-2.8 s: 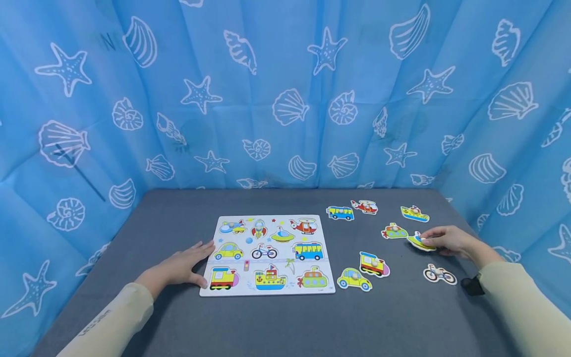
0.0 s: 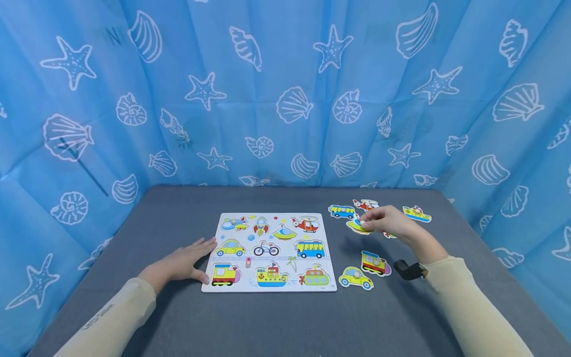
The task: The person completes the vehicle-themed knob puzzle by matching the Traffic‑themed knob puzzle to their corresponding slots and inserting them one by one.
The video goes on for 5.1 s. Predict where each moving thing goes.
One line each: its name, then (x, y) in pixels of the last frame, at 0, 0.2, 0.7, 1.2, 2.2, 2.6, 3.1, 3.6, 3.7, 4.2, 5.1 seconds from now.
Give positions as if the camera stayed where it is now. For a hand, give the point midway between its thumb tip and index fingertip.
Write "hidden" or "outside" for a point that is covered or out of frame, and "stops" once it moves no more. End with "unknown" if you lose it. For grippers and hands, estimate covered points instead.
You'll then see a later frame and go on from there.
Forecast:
yellow UFO puzzle piece: (359, 226) (354, 225) (340, 225) (325, 224) (303, 226) (295, 229) (288, 231) (284, 233) stops
right hand: (364, 224) (360, 223) (347, 223) (332, 222) (309, 223) (302, 226) (296, 229) (291, 230) (290, 230) (288, 232) (323, 211)

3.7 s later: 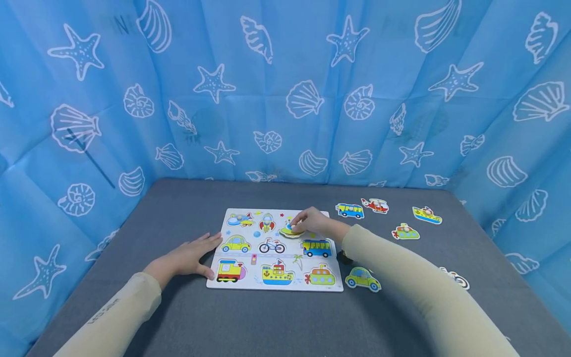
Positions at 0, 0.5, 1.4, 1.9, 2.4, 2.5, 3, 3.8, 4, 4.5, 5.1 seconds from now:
right hand: (296, 228) (295, 229) (331, 210) (350, 206) (364, 204) (367, 203) (376, 201) (384, 203) stops

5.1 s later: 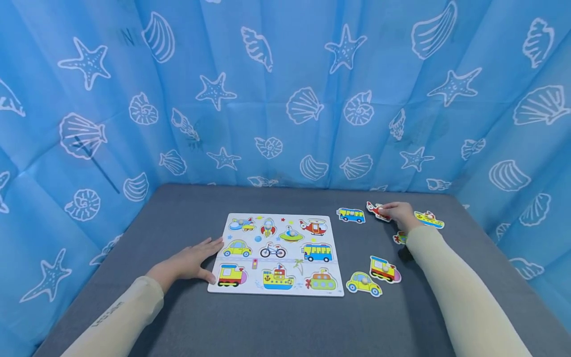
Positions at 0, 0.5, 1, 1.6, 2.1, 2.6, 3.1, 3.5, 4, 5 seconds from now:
red helicopter puzzle piece: (379, 211) (376, 212) (374, 214) (366, 217) (359, 219) (347, 220) (338, 224) (330, 226) (322, 227) (315, 227)
right hand: (385, 211) (383, 209) (380, 211) (372, 214) (363, 217) (353, 218) (342, 222) (335, 224) (328, 224) (318, 224)

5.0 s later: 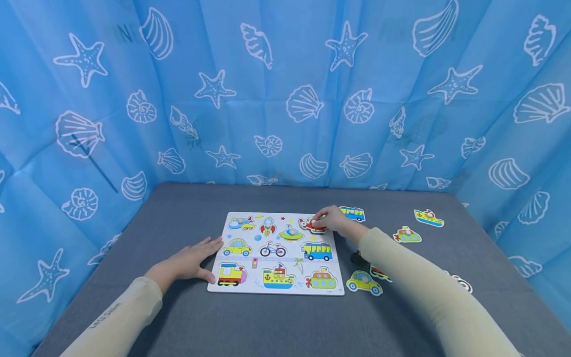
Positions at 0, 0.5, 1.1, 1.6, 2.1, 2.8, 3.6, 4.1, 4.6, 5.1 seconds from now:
right hand: (318, 222) (318, 224) (321, 220) (339, 211) (356, 220) (367, 245) (370, 272) (370, 278) (370, 281) (368, 275)

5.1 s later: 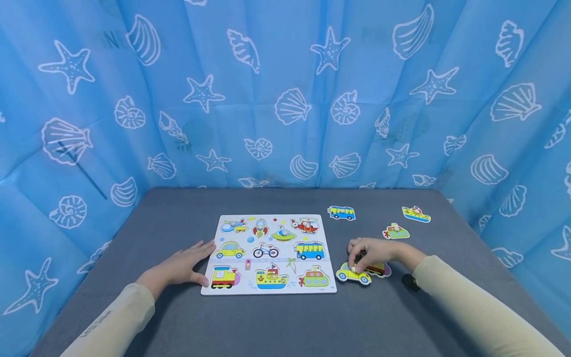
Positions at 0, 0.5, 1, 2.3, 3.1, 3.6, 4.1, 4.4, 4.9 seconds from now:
yellow car puzzle piece: (353, 275) (346, 258) (333, 249) (300, 241) (281, 241) (272, 244) (266, 245) (260, 246) (251, 249)
right hand: (358, 271) (349, 255) (336, 246) (304, 238) (285, 239) (275, 240) (270, 241) (264, 242) (256, 246)

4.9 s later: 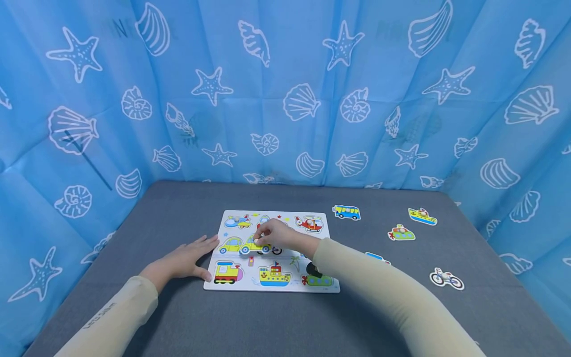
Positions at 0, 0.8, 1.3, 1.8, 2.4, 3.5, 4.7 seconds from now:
yellow car puzzle piece: (255, 246) (240, 249) (235, 248) stops
right hand: (260, 243) (246, 246) (241, 247) (239, 244) (274, 231) (350, 240) (417, 260)

